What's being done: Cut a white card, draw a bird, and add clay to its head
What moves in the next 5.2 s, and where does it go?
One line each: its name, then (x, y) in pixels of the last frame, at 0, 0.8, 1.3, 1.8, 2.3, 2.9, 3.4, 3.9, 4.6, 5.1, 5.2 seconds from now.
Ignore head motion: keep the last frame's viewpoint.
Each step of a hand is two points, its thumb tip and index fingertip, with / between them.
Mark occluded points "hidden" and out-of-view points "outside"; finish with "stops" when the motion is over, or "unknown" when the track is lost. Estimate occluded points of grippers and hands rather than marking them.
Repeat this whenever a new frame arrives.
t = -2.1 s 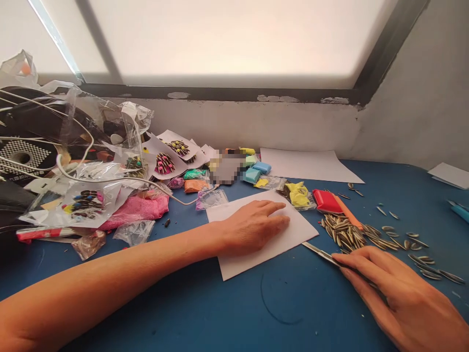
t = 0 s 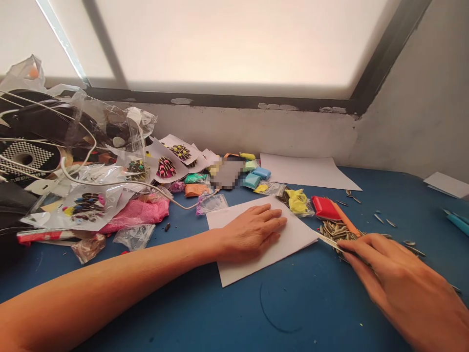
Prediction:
silver utility knife: (331, 243) (295, 257) (287, 257) (284, 258) (283, 257) (282, 259) (279, 261) (275, 262) (271, 266) (265, 268) (264, 268)
left hand: (281, 237)/(287, 225) (265, 224)/(276, 222) (271, 238)/(280, 230) (272, 246)/(284, 230) (272, 246)/(284, 231) (272, 246)/(284, 231) (272, 246)/(284, 231) (273, 246)/(284, 230) stops
right hand: (345, 254)/(337, 248) (305, 261)/(297, 260) (303, 264)/(292, 265) (298, 263)/(288, 265) (299, 264)/(286, 261) (300, 266)/(289, 266) (298, 267)/(282, 265) (294, 269)/(279, 269) (292, 271)/(279, 277) (284, 270)/(270, 274) (283, 270)/(269, 273)

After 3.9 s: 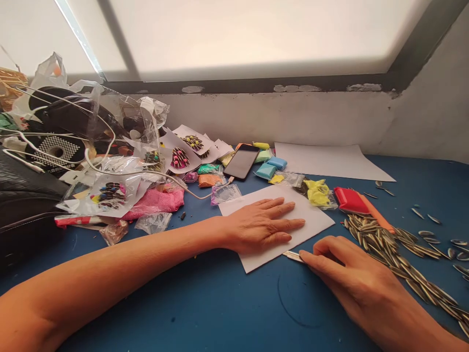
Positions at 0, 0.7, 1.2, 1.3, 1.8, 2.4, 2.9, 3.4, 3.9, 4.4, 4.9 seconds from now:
silver utility knife: (295, 257) (291, 261) (284, 262) (283, 262) (280, 262) (286, 257) (289, 257) (284, 260) (283, 261) (278, 264) (273, 266)
left hand: (292, 240)/(304, 224) (293, 241)/(302, 221) (293, 241)/(303, 221) (293, 241)/(303, 221) (293, 241)/(299, 224) (294, 231)/(293, 221) (283, 243)/(293, 222) (278, 250)/(296, 231) stops
right hand: (318, 265)/(300, 264) (315, 267)/(299, 273) (306, 265)/(289, 268) (305, 265)/(288, 268) (302, 266)/(285, 267) (304, 263)/(289, 261) (305, 264)/(291, 263) (302, 267)/(290, 266) (302, 268)/(288, 268) (298, 268)/(282, 268) (295, 271)/(281, 274)

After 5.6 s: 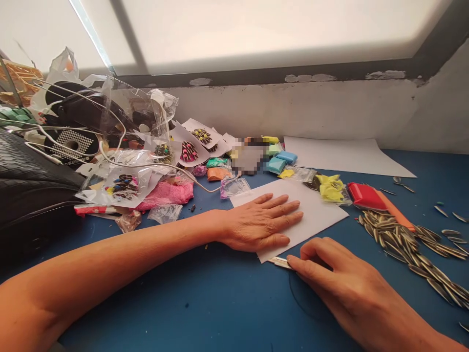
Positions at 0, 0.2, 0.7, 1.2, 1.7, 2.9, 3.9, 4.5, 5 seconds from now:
silver utility knife: (282, 263) (281, 263) (280, 265) (287, 281) (388, 220) (387, 223) hidden (466, 290) (466, 290)
white card sheet: (287, 219) (286, 218) (287, 218) (289, 219) (295, 220) (287, 227) (299, 232) (313, 237) (337, 285)
left hand: (292, 243)/(304, 216) (293, 243)/(305, 217) (293, 244)/(305, 219) (295, 244)/(309, 220) (288, 225)/(306, 222) (275, 192)/(273, 181) (291, 187)/(282, 195) (308, 189)/(295, 189) (301, 181)/(285, 192)
right hand: (306, 266)/(294, 273) (307, 267)/(300, 277) (306, 269)/(301, 281) (316, 278)/(304, 290) (379, 226)/(366, 223) (396, 236)/(414, 261) unknown

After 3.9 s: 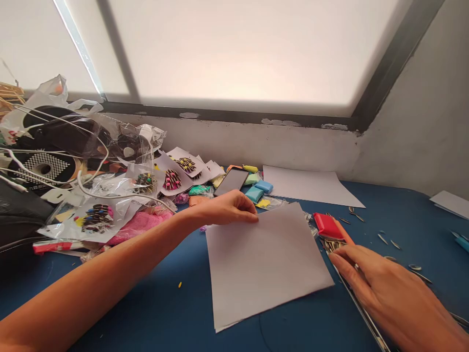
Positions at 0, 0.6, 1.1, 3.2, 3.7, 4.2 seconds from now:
white card sheet: (265, 264) (274, 268) (290, 315) (266, 304) stops
white card half sheet: hidden hidden (278, 254) (341, 202) (352, 205) hidden
left hand: (259, 221)/(253, 226) (271, 224)/(263, 221) (267, 215)/(256, 224) (285, 256)/(286, 236) (287, 236)/(280, 216) (295, 265)/(293, 235)

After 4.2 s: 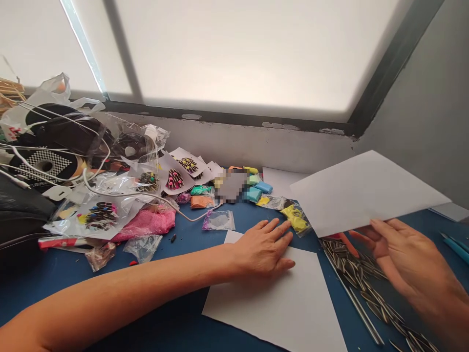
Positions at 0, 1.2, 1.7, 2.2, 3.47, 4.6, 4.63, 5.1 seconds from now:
white card sheet: (277, 295) (277, 295) (277, 295) (277, 295) (277, 295) (268, 282) (270, 283) (282, 286)
small clear bag with purple clay: (218, 221) (218, 221) (218, 221) (215, 220) (124, 258) stops
left hand: (295, 263)/(292, 235) (294, 276)/(291, 242) (290, 271)/(292, 261) (312, 268)/(314, 252) (283, 260)/(286, 254) (259, 243)/(256, 233) (259, 244)/(256, 234) (274, 243)/(275, 234)

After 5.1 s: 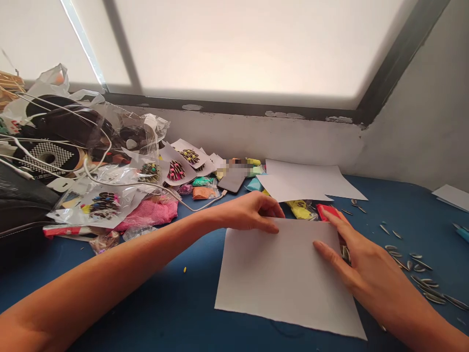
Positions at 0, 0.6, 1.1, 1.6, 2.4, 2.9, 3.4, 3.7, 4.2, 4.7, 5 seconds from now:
white card sheet: (287, 274) (325, 281) (258, 290) (272, 256) (295, 257) (291, 260) (295, 261) (303, 251) (311, 251) stops
left hand: (278, 232)/(280, 224) (270, 215)/(282, 218) (279, 240)/(292, 233) (277, 234)/(282, 232) (277, 229)/(280, 218) (274, 235)/(272, 227) (275, 231)/(278, 234) (285, 221)/(279, 221) (289, 223)/(284, 226) (291, 223)/(287, 227) (289, 219)/(283, 229)
right hand: (318, 237)/(318, 214) (336, 243)/(319, 235) (321, 277)/(284, 267) (294, 290)/(290, 313) (321, 251)/(312, 244) (316, 247)/(315, 252) (314, 242)/(315, 243) (322, 231)/(314, 230) (330, 229)/(317, 227) (329, 228)/(318, 230) (328, 229)/(319, 240)

